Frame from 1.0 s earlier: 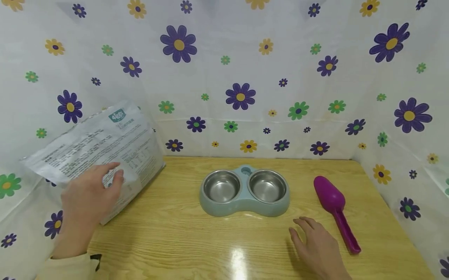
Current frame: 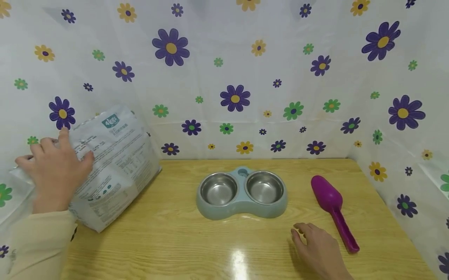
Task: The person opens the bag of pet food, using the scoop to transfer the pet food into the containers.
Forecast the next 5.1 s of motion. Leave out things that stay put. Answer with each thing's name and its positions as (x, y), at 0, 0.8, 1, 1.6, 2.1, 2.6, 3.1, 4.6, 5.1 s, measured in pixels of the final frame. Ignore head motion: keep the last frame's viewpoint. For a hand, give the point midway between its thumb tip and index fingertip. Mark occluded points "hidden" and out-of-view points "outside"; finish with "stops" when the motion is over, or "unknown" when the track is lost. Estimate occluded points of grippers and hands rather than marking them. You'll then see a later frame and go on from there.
teal and white pet food bag: (98, 166) (133, 172) (139, 174) (140, 186) (141, 190) (141, 201) (142, 206) (138, 204) (137, 203)
left hand: (79, 139) (126, 163) (136, 170) (149, 200) (144, 224) (138, 240) (157, 244) (159, 231) (163, 232)
right hand: (281, 225) (283, 225) (275, 223) (263, 223) (244, 223) (225, 223) (190, 215) (169, 218) (166, 223)

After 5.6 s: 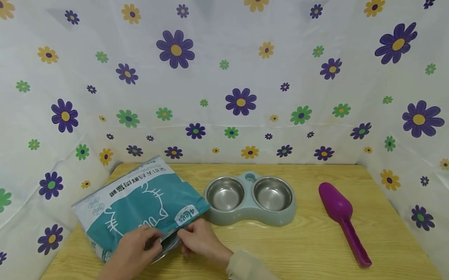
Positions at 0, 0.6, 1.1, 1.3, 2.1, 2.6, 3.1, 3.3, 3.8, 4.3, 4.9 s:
purple plastic scoop: (342, 217) (342, 217) (342, 217) (342, 217) (342, 217) (342, 217) (342, 217) (342, 218) (342, 218) (350, 213) (332, 211)
left hand: (161, 236) (154, 237) (149, 223) (156, 221) (145, 207) (148, 207) stops
right hand: (177, 234) (183, 228) (187, 222) (193, 217) (196, 212) (231, 211) (324, 218) (331, 228) (335, 235) (340, 227) (317, 216)

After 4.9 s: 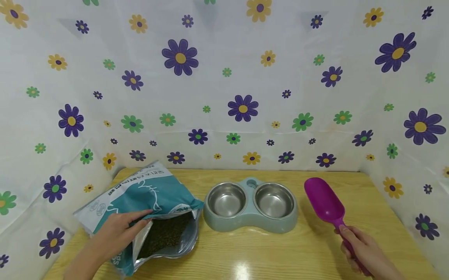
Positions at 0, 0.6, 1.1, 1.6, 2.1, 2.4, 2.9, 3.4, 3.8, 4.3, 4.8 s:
purple plastic scoop: (334, 218) (239, 245) (215, 240) (208, 235) (199, 233) (197, 234) (193, 234) (191, 235) (196, 237) (211, 240) (242, 219)
left hand: (150, 210) (151, 209) (152, 210) (153, 211) (152, 211) (152, 209) (150, 207) (141, 195) stops
right hand: (320, 223) (242, 249) (214, 249) (202, 240) (197, 237) (200, 238) (195, 238) (194, 239) (200, 243) (216, 244) (243, 227)

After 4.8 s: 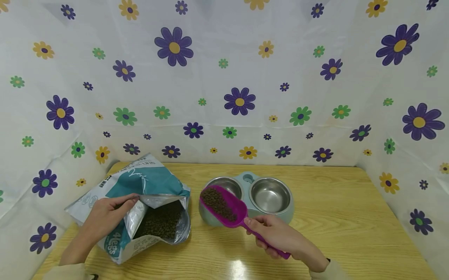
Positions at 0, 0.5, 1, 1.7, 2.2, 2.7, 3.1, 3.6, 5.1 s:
purple plastic scoop: (237, 216) (252, 206) (246, 201) (246, 200) (246, 199) (245, 198) (245, 197) (243, 196) (231, 221)
right hand: (238, 223) (249, 214) (243, 207) (241, 205) (240, 205) (238, 207) (237, 206) (238, 206) (238, 224)

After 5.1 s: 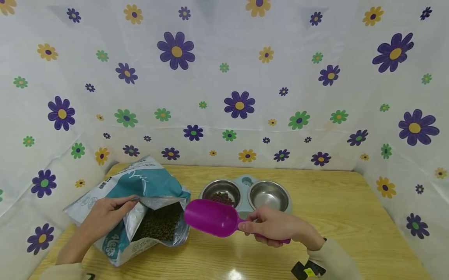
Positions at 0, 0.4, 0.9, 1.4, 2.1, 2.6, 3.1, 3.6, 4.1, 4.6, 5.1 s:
purple plastic scoop: (230, 222) (209, 235) (204, 231) (199, 230) (198, 233) (203, 234) (205, 228) (231, 210) (248, 200) (248, 197) (243, 195)
right hand: (237, 226) (217, 237) (201, 233) (200, 231) (205, 236) (212, 237) (214, 232) (235, 217) (249, 205) (246, 201) (242, 200)

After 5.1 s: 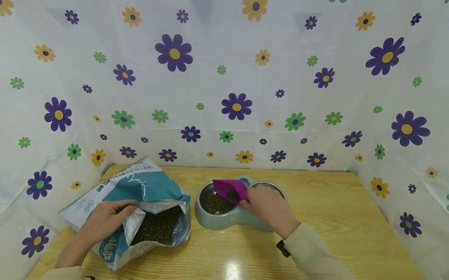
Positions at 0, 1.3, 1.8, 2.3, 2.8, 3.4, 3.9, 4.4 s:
purple plastic scoop: (241, 195) (244, 193) (233, 212) (214, 231) (210, 231) (199, 230) (195, 231) (192, 232)
right hand: (239, 200) (243, 199) (236, 219) (219, 233) (210, 233) (199, 229) stops

